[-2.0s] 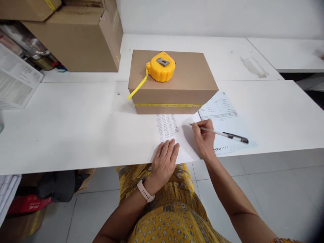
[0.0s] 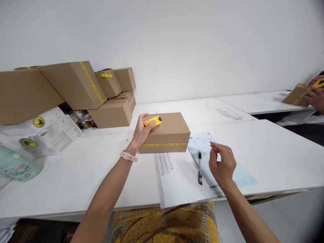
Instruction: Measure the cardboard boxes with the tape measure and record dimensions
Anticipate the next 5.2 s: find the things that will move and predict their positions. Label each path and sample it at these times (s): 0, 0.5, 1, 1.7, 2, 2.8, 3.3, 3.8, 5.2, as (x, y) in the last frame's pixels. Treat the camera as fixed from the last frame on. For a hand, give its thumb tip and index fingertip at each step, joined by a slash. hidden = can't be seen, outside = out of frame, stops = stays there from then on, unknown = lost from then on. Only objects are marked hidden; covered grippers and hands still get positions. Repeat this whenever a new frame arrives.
yellow tape measure: (153, 122) (148, 124) (121, 122) (128, 120) (127, 121) (166, 144) (163, 144) (132, 146) (167, 177)
left hand: (157, 119)/(151, 114) (147, 115)/(153, 119) (121, 116)/(125, 120) (128, 113)/(131, 117) (128, 113)/(131, 117) (168, 134)/(171, 140) (164, 135)/(169, 140) (139, 148)/(132, 137) (173, 176)/(171, 167)
right hand: (213, 147)/(207, 141) (167, 107)/(169, 121) (184, 117)/(185, 123) (180, 117)/(180, 124) (180, 117)/(185, 125) (162, 107)/(169, 111) (163, 110)/(167, 113) (184, 100)/(182, 107) (179, 113)/(168, 107)

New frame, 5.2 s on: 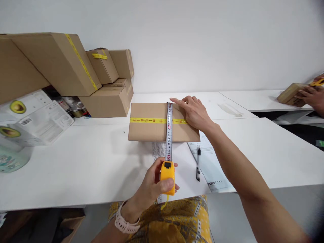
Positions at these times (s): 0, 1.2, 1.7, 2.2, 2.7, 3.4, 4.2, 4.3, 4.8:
cardboard box with yellow tape: (163, 123) (159, 137) (155, 123) stops
yellow tape measure: (168, 178) (166, 192) (166, 192) (168, 191) (166, 187) (151, 114) stops
black and clear pen: (198, 164) (198, 164) (198, 164) (198, 164) (197, 160) (198, 158) (193, 165) (194, 161) (193, 154)
left hand: (176, 179)/(172, 166) (173, 210)/(169, 179) (173, 207)/(168, 178) (174, 210)/(162, 168) (172, 202)/(159, 169) (155, 120)/(154, 109) (163, 165)/(171, 152) (162, 160)/(171, 151) (162, 158)/(171, 152)
right hand: (183, 107)/(171, 99) (177, 122)/(179, 116) (189, 117)/(179, 112) (175, 144)/(173, 140) (188, 151)/(193, 151) (194, 155)/(197, 148) (175, 155)/(172, 158) (170, 156)/(173, 162) (171, 157)/(175, 161)

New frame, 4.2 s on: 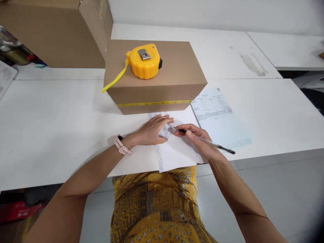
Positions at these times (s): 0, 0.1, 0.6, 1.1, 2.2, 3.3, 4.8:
black and clear pen: (205, 140) (205, 136) (203, 126) (202, 134) (200, 134) (201, 134) (202, 132)
left hand: (164, 137)/(175, 123) (164, 132)/(174, 122) stops
right hand: (186, 131)/(178, 131) (176, 131)/(178, 137) (176, 130)/(179, 133) (175, 134)/(181, 137) (175, 135)/(180, 137) (175, 135)/(180, 137) (176, 133)/(182, 136)

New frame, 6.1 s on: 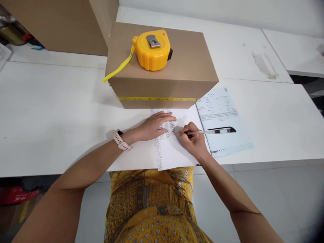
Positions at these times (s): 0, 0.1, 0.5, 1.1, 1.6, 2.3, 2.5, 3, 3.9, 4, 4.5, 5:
yellow tape measure: (153, 50) (153, 50) (153, 50) (153, 50) (153, 50) (171, 65) (193, 75) (73, 15) (74, 37) (74, 36) (101, 108) (172, 121)
black and clear pen: (207, 132) (206, 132) (207, 132) (219, 135) (186, 129) stops
right hand: (179, 132)/(185, 135) (179, 131)/(185, 135) (179, 132)/(185, 135) (187, 125)/(191, 130) (201, 125)/(195, 113) (224, 115)/(211, 110) (246, 49)/(200, 86) (245, 6)/(244, 25) (200, 50)/(191, 66) (199, 51)/(192, 65) outside/(213, 19) unknown

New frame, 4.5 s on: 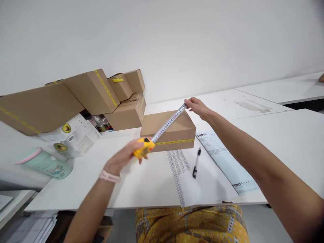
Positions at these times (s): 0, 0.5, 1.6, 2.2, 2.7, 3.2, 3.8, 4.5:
cardboard box with yellow tape: (168, 131) (168, 131) (168, 131) (173, 128) (172, 128) (172, 128) (172, 129) (167, 140)
yellow tape measure: (144, 148) (174, 150) (151, 160) (138, 131) (180, 176) (185, 176) (188, 183) (141, 167)
left hand: (148, 145)/(152, 140) (173, 136)/(179, 144) (157, 156)/(151, 147) (139, 127)/(139, 126) (177, 165)/(181, 163) (183, 167)/(186, 164) (186, 177)/(185, 167) (141, 163)/(137, 160)

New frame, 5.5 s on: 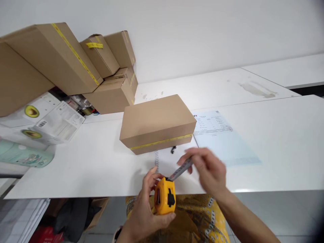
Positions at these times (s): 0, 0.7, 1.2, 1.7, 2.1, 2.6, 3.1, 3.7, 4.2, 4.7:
cardboard box with yellow tape: (157, 125) (157, 125) (158, 120) (159, 112) stops
yellow tape measure: (165, 196) (144, 116) (149, 113) (151, 103) stops
black and clear pen: (173, 149) (179, 148) (186, 146) (187, 140) (218, 129) (197, 146) (179, 160) (181, 156) (180, 157) (185, 151)
left hand: (171, 213)/(156, 170) (152, 123)/(150, 111) (158, 132)/(155, 109) (158, 122)/(158, 101) (167, 136)/(168, 122) (177, 166)/(174, 142) (175, 159)/(175, 143) (174, 162)/(175, 141) (170, 154)/(172, 137) (165, 148)/(170, 134)
right hand: (194, 155)/(185, 150) (173, 154)/(176, 154) (187, 152)/(187, 150) (185, 150)/(187, 152) (210, 145)/(209, 137) unknown

